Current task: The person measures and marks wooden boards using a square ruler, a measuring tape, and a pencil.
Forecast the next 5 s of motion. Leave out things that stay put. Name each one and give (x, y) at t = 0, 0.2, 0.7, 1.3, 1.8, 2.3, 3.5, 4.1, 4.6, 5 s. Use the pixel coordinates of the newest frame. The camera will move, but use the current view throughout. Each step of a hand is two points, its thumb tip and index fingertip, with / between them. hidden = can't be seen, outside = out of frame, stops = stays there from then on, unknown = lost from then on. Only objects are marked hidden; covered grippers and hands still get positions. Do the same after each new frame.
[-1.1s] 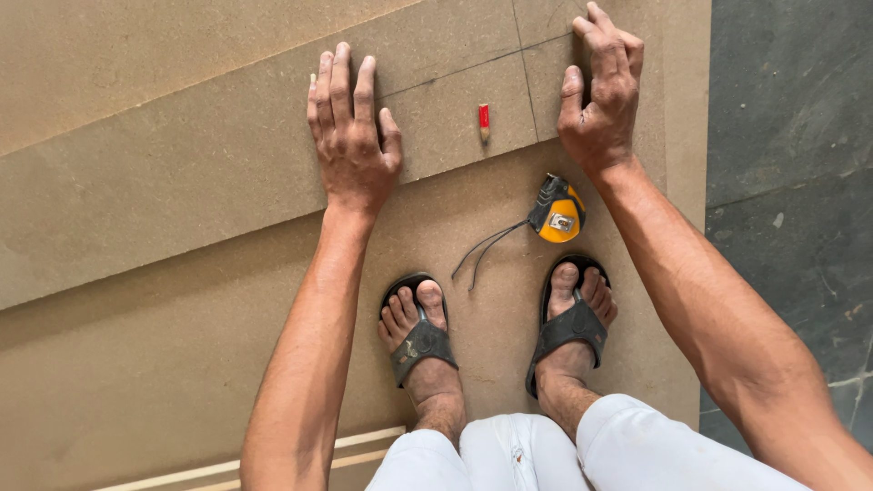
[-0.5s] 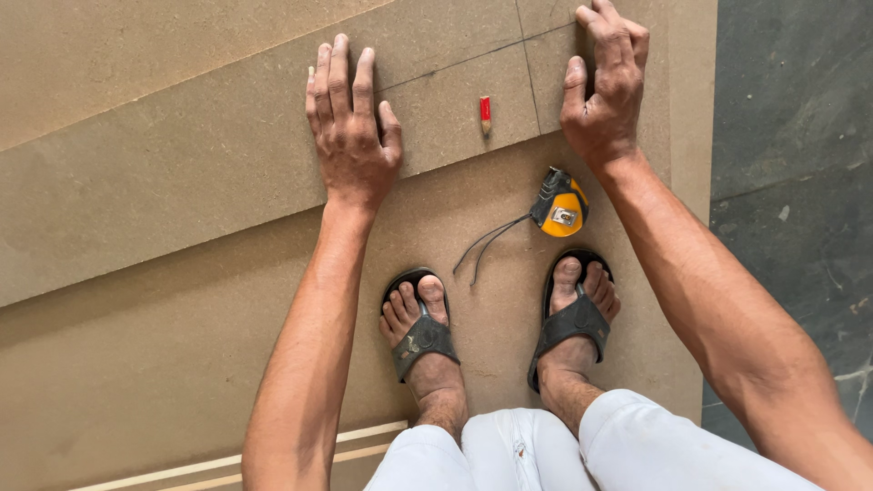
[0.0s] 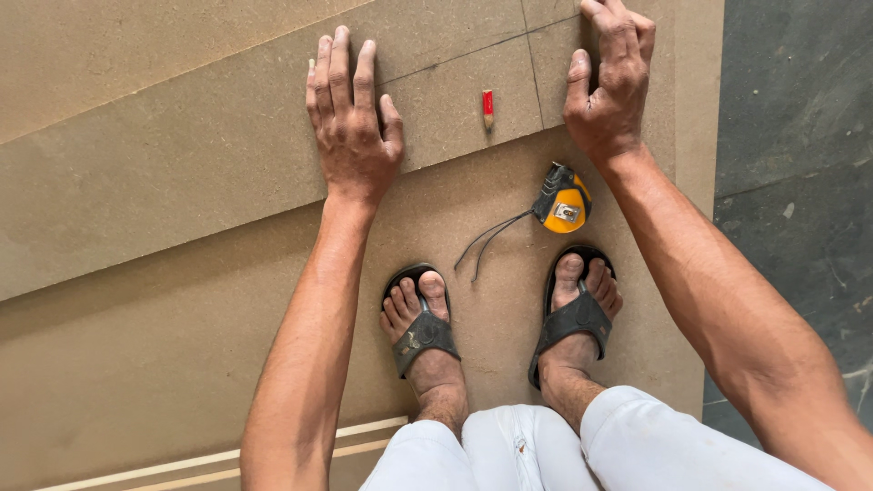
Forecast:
left hand: (380, 102)/(366, 44) (380, 101)/(365, 43) (380, 103)/(365, 45) (380, 104)/(366, 45) (380, 103)/(366, 46) (381, 103)/(365, 45) (420, 72)/(478, 31) (331, 109)/(322, 109) (343, 114)/(318, 79) (342, 115)/(319, 79)
right hand: (587, 60)/(588, 7) (586, 59)/(586, 6) (586, 60)/(587, 6) (584, 57)/(569, 17) (588, 62)/(557, 30) (577, 64)/(569, 17) (454, 143)/(427, 75) (583, 44)/(588, 5) (589, 52)/outside (591, 49)/outside

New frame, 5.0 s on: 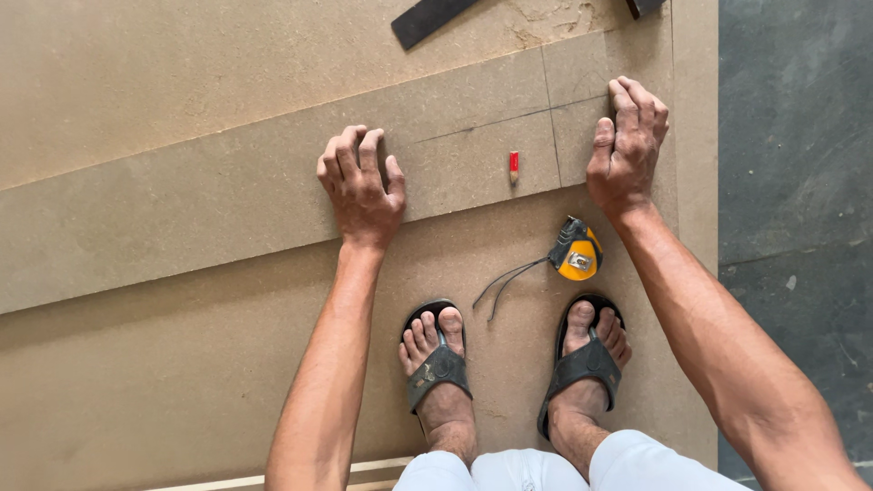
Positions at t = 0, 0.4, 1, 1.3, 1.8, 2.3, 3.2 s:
right hand: (604, 125)/(614, 87) (603, 126)/(614, 87) (598, 125)/(614, 88) (556, 138)/(566, 104) (544, 149)/(540, 120) (555, 144)/(562, 119) (544, 141)/(547, 117)

